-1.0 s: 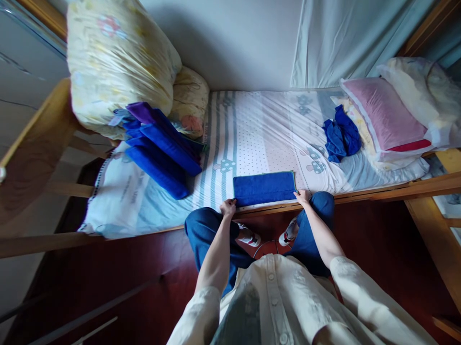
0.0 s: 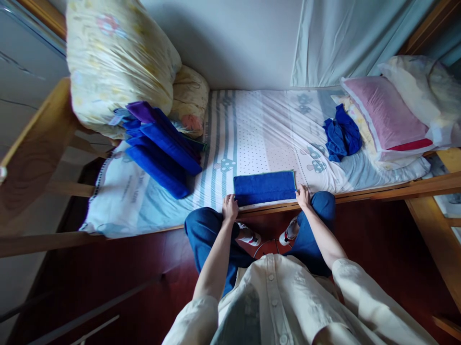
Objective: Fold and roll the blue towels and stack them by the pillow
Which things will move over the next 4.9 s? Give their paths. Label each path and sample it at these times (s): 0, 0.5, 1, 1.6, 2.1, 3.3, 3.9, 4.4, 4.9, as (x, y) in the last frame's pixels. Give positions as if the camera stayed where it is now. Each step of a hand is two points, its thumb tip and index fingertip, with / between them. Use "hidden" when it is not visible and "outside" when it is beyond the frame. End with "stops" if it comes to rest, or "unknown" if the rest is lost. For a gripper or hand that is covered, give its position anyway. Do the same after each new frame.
left hand: (236, 200)/(238, 194) (241, 205)/(247, 194) (238, 206)/(245, 198) (236, 200)/(236, 196) (235, 201)/(235, 200) (235, 200)/(235, 197) (241, 206)/(247, 196) (240, 208)/(247, 200) (237, 200)/(237, 194)
right hand: (295, 190)/(294, 185) (293, 197)/(284, 192) (295, 197)/(287, 193) (292, 189)/(293, 189) (293, 190)/(299, 195) (296, 191)/(295, 189) (295, 197)/(288, 191) (296, 197)/(289, 192) (294, 189)/(296, 191)

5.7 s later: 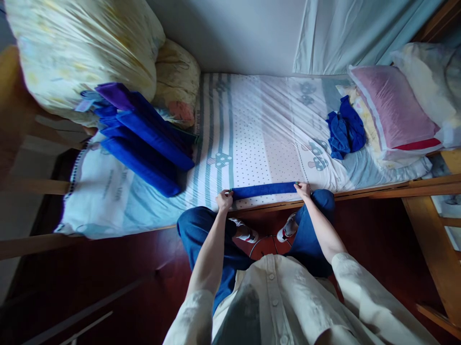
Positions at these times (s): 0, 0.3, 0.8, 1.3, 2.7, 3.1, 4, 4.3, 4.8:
blue towel with green trim: (264, 190) (265, 189) (264, 190) (263, 187) (160, 144) (153, 139) (157, 137) (159, 136) (154, 142)
left hand: (231, 191)/(231, 191) (232, 192)/(232, 192) (237, 194)/(233, 192) (239, 186)/(233, 180) (191, 166)/(185, 164) (188, 163)/(176, 160) (190, 165)/(173, 161) (188, 164)/(169, 160) (189, 162)/(175, 151)
right hand: (295, 185)/(295, 187) (296, 185)/(296, 186) (260, 189)/(258, 177) (247, 194)/(243, 181) (116, 137)/(133, 136) (107, 131)/(124, 130) (118, 128)/(133, 119) unknown

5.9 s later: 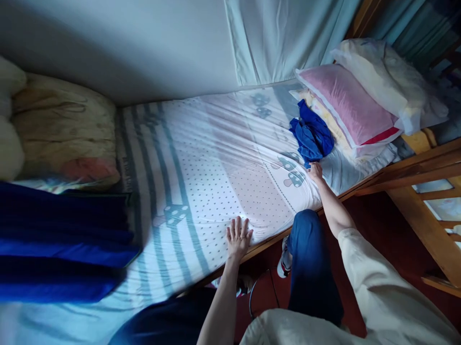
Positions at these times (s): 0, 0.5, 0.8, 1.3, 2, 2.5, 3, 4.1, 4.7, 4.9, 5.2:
blue towel with pink stain: (306, 143) (299, 166) (288, 219) (301, 292) outside outside outside (207, 310) (231, 299) (234, 262) (219, 207)
left hand: (250, 230)/(246, 219) (252, 240)/(249, 224) (264, 274)/(263, 258) outside unknown
right hand: (306, 166)/(304, 166) (287, 213)/(281, 218) (257, 292)/(249, 301) (267, 344)/(272, 317) outside (290, 257)/(283, 261) (343, 236)/(333, 229) (364, 201)/(357, 194) (348, 199)/(346, 197) (332, 180)/(330, 180) (330, 161)/(321, 156)

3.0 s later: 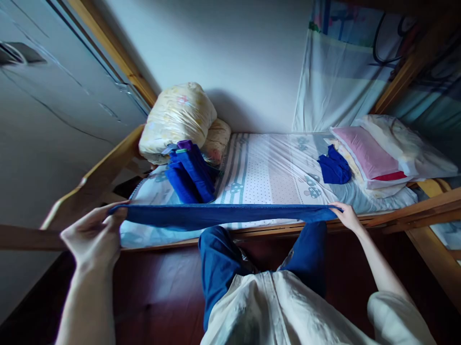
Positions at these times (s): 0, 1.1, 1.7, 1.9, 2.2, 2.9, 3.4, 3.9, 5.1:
blue towel with pink stain: (227, 215) (257, 202) (261, 215) (264, 206) (267, 177) (269, 193) (270, 192) (270, 197) (268, 191)
left hand: (130, 206)/(127, 202) (175, 199)/(173, 199) (189, 196)/(188, 198) (201, 187)/(201, 188) (203, 174)/(204, 174) (222, 215)/(226, 216) (223, 217)/(228, 215) (221, 220)/(226, 220) (256, 214)/(255, 204)
right hand: (328, 207)/(324, 207) (345, 191)/(344, 191) (338, 193)/(338, 194) (332, 184)/(331, 185) (332, 172)/(328, 169) unknown

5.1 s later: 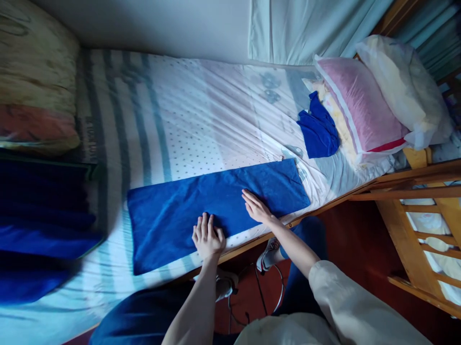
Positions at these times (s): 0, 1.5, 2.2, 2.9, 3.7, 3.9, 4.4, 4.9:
left hand: (218, 228)/(211, 213) (220, 226)/(214, 211) (223, 212)/(225, 199) (168, 224)/(170, 210) (135, 186)/(137, 176) (175, 193)/(172, 180) (215, 200)/(211, 186) (217, 199)/(211, 186)
right hand: (246, 204)/(238, 193) (231, 210)/(228, 197) (232, 210)/(229, 198) (229, 211)/(227, 199) (229, 212)/(226, 199) (229, 212)/(226, 199) (229, 211)/(226, 200) (229, 189)/(224, 181)

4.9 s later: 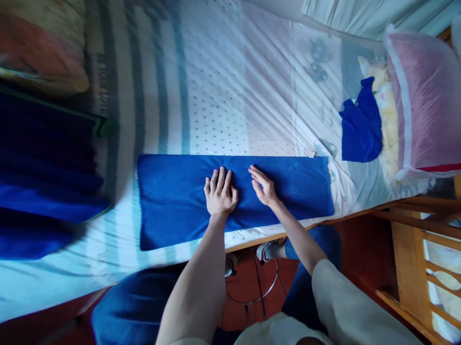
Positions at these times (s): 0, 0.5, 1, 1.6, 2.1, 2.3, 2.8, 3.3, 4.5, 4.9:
blue towel with pink stain: (243, 195) (243, 195) (243, 195) (243, 195) (243, 195) (243, 195) (260, 200) (255, 198) outside hidden
left hand: (236, 187)/(231, 170) (237, 187)/(232, 170) (235, 187)/(231, 169) (240, 193)/(235, 175) (257, 253)/(265, 243) (245, 236)/(252, 233) (256, 172)/(259, 160) (259, 153)/(258, 151) unknown
right hand: (251, 178)/(246, 167) (314, 162)/(312, 153) (312, 180)/(314, 167) (317, 195)/(319, 182) (272, 240)/(269, 229) (262, 236)/(259, 229) (258, 221)/(257, 226) (258, 221)/(255, 221) outside/(429, 271) outside

